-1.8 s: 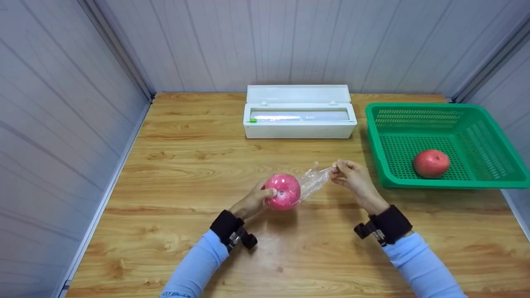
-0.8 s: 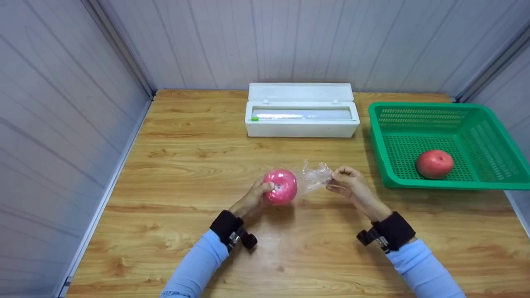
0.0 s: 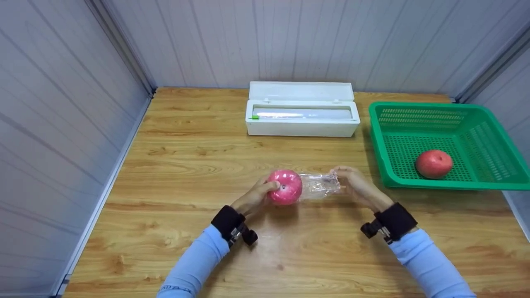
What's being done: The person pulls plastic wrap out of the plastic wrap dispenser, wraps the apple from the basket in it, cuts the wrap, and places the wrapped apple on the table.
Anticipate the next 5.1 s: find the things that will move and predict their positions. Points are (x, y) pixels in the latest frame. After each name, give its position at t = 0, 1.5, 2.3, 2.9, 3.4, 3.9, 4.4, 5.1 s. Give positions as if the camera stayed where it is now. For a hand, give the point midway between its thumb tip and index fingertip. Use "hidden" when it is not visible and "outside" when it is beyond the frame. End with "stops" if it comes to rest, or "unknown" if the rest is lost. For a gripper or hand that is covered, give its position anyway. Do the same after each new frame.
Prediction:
pink apple in plastic wrap: (285, 187) (295, 186) (302, 187) (305, 186) (307, 189) (303, 182) (306, 180) (306, 178)
left hand: (281, 176) (287, 176) (293, 179) (299, 177) (300, 180) (295, 174) (296, 172) (302, 175)
right hand: (327, 171) (322, 167) (321, 163) (309, 163) (304, 164) (322, 160) (317, 167) (318, 166)

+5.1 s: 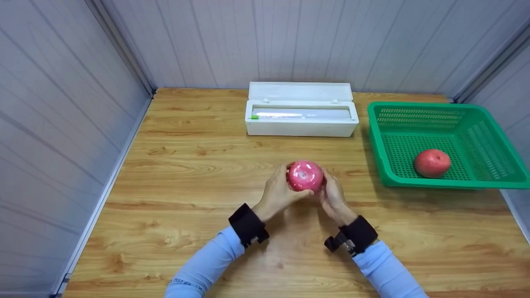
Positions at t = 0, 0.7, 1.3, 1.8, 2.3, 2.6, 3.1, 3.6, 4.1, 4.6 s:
pink apple in plastic wrap: (306, 177) (307, 183) (308, 182) (308, 181) (272, 163) (231, 152) (198, 145) stops
left hand: (302, 174) (304, 181) (304, 181) (304, 178) (269, 163) (228, 151) (194, 144) (192, 146) stops

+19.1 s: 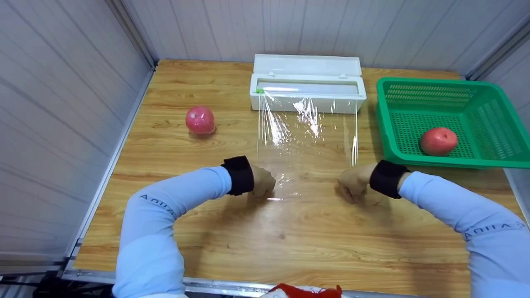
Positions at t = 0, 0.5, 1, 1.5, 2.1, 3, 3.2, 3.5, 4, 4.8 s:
red apple: (438, 142) (438, 142) (438, 142) (438, 142) (437, 141) (435, 137) (436, 128) (428, 114) (352, 139) (304, 165)
right hand: (356, 197) (357, 206) (352, 197) (361, 129) (427, 129) (426, 134) (425, 126) (420, 111) (345, 138) (299, 164)

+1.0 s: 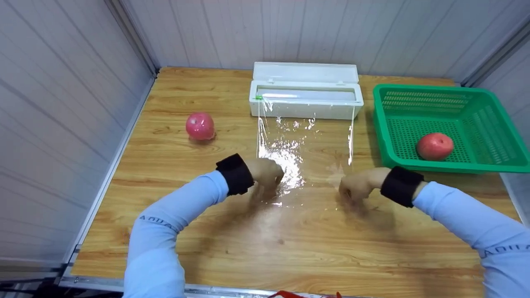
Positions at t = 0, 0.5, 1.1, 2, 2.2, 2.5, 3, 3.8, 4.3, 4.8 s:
red apple: (435, 147) (435, 147) (433, 146) (431, 142) (432, 133) (424, 120) (350, 144) (303, 170) (303, 173) (303, 176)
left hand: (270, 187) (290, 156) (291, 151) (288, 154) (287, 156) (286, 160) (288, 168) (298, 170) (299, 175) (298, 175)
right hand: (351, 202) (358, 135) (424, 134) (422, 139) (421, 131) (416, 117) (343, 144) (298, 169) (299, 174) (304, 174)

